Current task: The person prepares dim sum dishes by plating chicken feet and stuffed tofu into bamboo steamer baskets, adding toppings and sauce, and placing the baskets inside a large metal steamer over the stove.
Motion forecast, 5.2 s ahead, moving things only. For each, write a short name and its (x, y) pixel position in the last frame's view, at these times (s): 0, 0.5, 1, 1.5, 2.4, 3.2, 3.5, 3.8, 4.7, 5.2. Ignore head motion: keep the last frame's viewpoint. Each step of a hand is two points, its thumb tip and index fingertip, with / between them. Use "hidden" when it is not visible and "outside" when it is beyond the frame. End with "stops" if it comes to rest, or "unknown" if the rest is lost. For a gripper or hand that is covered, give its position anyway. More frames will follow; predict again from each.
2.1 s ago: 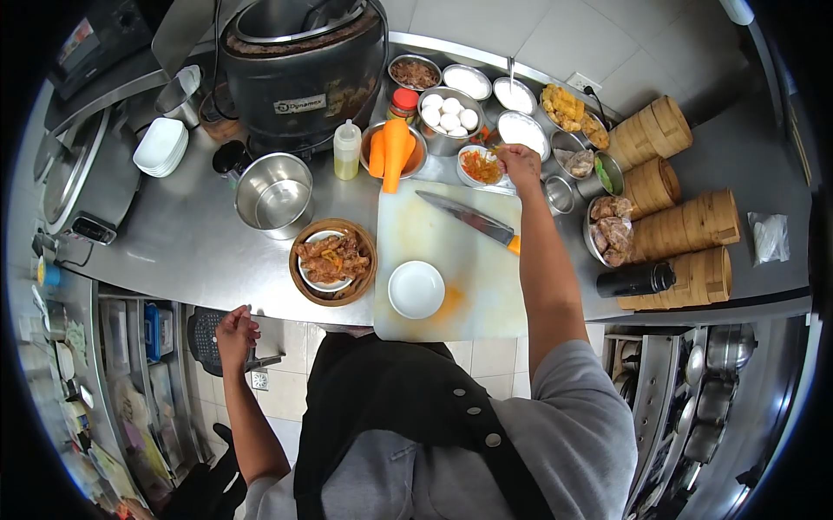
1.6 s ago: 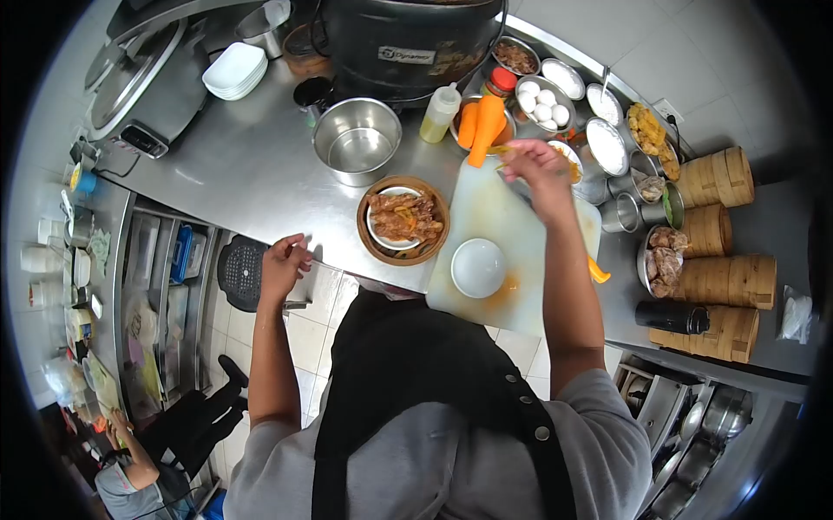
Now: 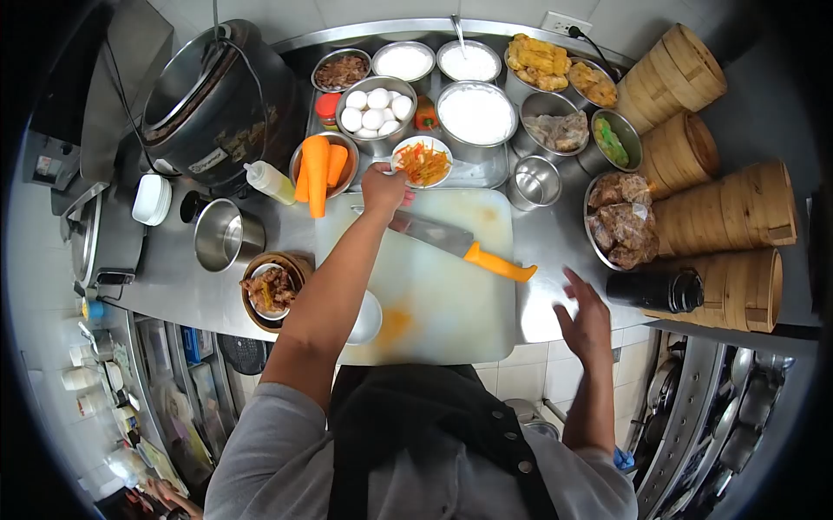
bamboo steamer basket with dish of chicken feet: (272, 290) (272, 290) (272, 290) (272, 290) (259, 301) (240, 296) (240, 296) (240, 296) (266, 301) (262, 301)
white bowl of sliced peppers: (422, 162) (333, 204) (343, 211) (425, 159) stops
left hand: (403, 171)/(392, 169) (310, 221)/(304, 216) (323, 227)/(315, 219) (410, 172)/(397, 169) (253, 316)/(248, 299) (189, 308)/(195, 300) (187, 302)/(194, 291) (234, 316)/(242, 278) (268, 310)/(284, 302) (243, 291)/(251, 292)
right hand: (561, 308)/(569, 269) (429, 168)/(430, 166) (428, 162)/(427, 158) (486, 223)/(480, 214) (253, 297)/(253, 289) (246, 293)/(242, 288) (219, 295)/(216, 289) (234, 312)/(227, 304) (402, 452)/(418, 455) (416, 515)/(430, 515)

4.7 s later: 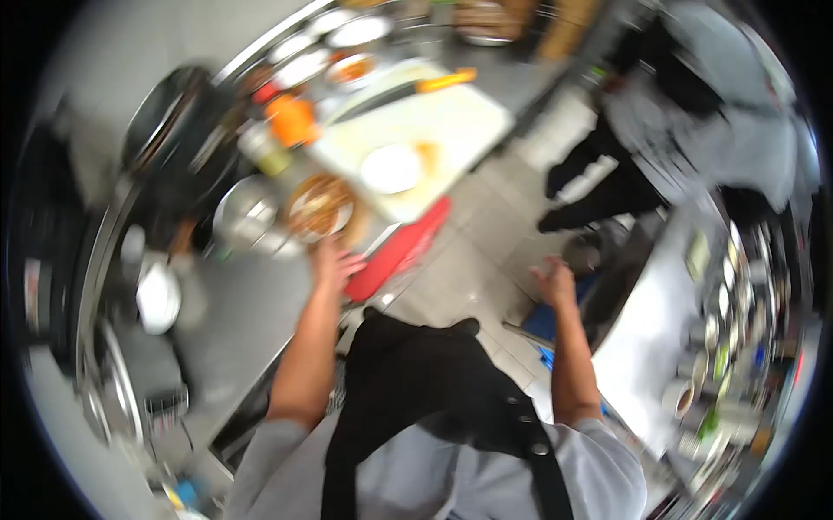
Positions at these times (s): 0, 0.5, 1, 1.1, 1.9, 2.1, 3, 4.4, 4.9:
bamboo steamer basket with dish of chicken feet: (321, 209) (319, 217) (446, 145) (480, 129) (645, 95) (657, 98) (693, 95) (731, 86) (727, 74)
folded green cloth: hidden (700, 251) (700, 251) (700, 251) (731, 222) (717, 244) (734, 171) hidden hidden
left hand: (328, 233)/(336, 237) (296, 237)/(302, 244) (398, 163)/(395, 179) (434, 146)/(433, 154) (626, 83)/(623, 84) (640, 86)/(636, 86) (679, 88)/(678, 91) (718, 29)/(717, 28) (727, 30)/(723, 26)
right hand: (537, 267)/(548, 257) (609, 301)/(616, 289) (671, 261)/(685, 247) (696, 256)/(710, 246) (731, 236)/(732, 237) (708, 256)/(715, 257) (715, 146)/(714, 155) (740, 102)/(737, 103) (734, 89)/(732, 90)

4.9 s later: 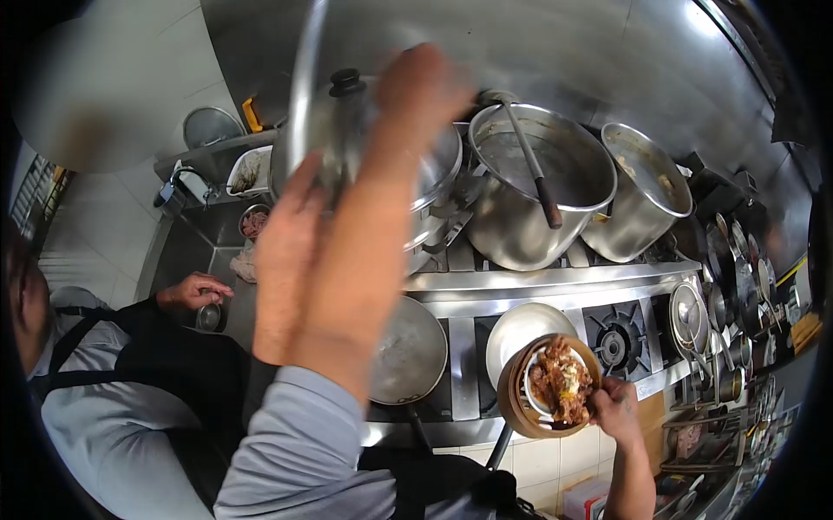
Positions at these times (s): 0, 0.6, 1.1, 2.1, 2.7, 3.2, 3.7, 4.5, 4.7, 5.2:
bamboo steamer basket with dish of chicken feet: (552, 386) (564, 438) (590, 484) (603, 467) (556, 375) (561, 364) (466, 293) (350, 206) hidden hidden
domed metal steamer lid: (364, 140) (364, 140) (364, 140) (364, 140) (364, 140) (374, 150) (348, 136) (302, 113) (304, 116) (304, 122)
left hand: (470, 64)/(444, 57) (532, 458)/(539, 443) (446, 459)/(437, 461) (440, 441)/(422, 442) (421, 336)/(426, 338) (365, 79)/(338, 80) unknown
right hand: (596, 391)/(589, 396) (600, 448)/(593, 449) (613, 499)/(605, 504) (630, 478)/(623, 485) (599, 373)/(592, 378) (608, 358)/(602, 363) unknown

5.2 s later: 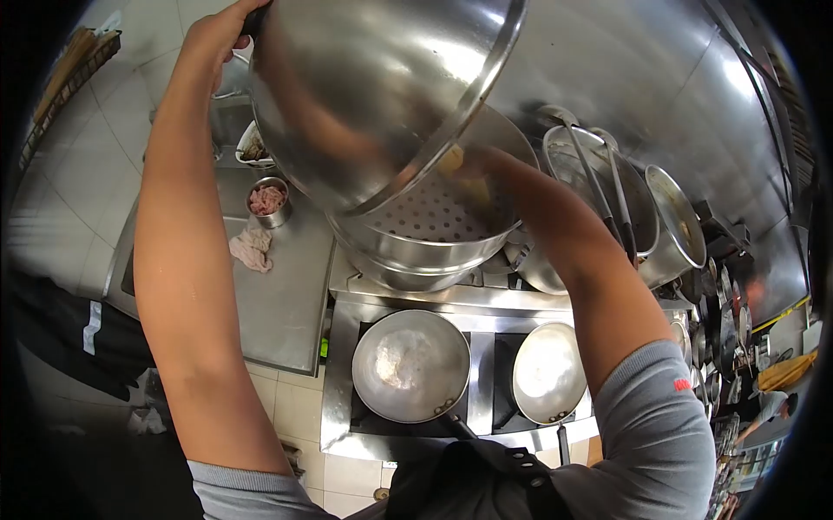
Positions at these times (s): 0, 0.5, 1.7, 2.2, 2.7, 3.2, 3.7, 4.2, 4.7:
yellow plantain: (458, 166) (500, 153) hidden hidden outside outside hidden hidden hidden
right hand: (455, 180)/(463, 170) (465, 139)/(472, 140) unknown

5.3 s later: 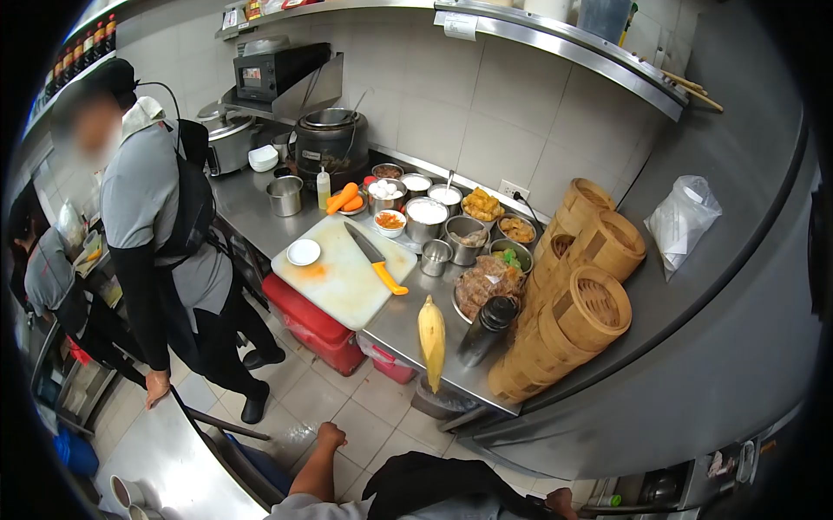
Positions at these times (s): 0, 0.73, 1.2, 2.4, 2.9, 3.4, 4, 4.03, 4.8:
grey refrigerator door: hidden hidden hidden (732, 474) hidden hidden outside outside hidden
left hand: (348, 443)/(335, 432) (342, 440)/(332, 438) (345, 454)/(340, 448) unknown
right hand: (545, 502)/(551, 502) (599, 491)/(598, 496) (699, 463)/(689, 456) outside/(634, 517) (682, 482)/(688, 471) (645, 490)/(642, 484) outside outside (611, 480)/(611, 478)

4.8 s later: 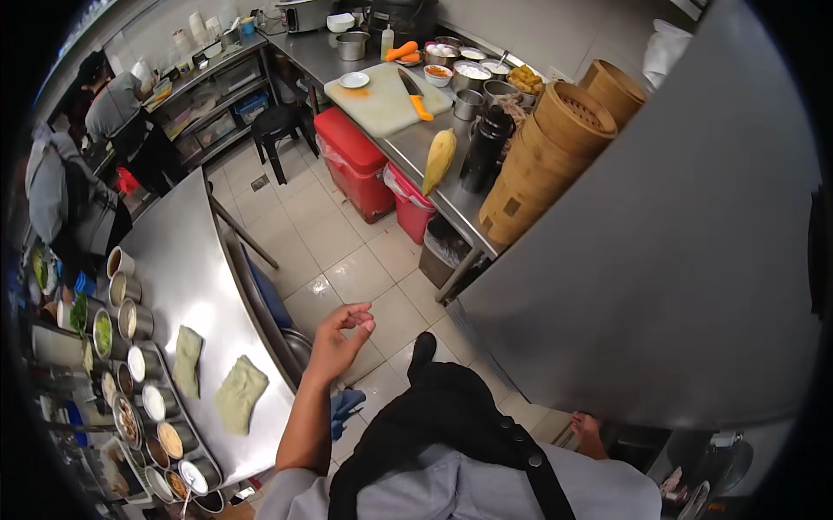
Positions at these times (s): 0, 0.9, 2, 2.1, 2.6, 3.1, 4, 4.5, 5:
yellow stuffed tofu pieces: hidden hidden (521, 70) (521, 70) (521, 69) (523, 65) (356, 69) (352, 74) (350, 74)
left hand: (372, 326)/(370, 308) (280, 122)/(281, 111) (274, 80)/(269, 81) (276, 79)/(272, 80) (275, 84)/(274, 84) (281, 79)/(281, 77) (284, 90)/(284, 92) (239, 115)/(240, 118) (235, 122)/(235, 124)
right hand: (574, 412)/(575, 411) (378, 127)/(388, 116) (519, 78)/(529, 66) (520, 78)/(530, 66) (523, 74)/(528, 67) (522, 68)/(531, 62) (354, 73)/(361, 68) stops

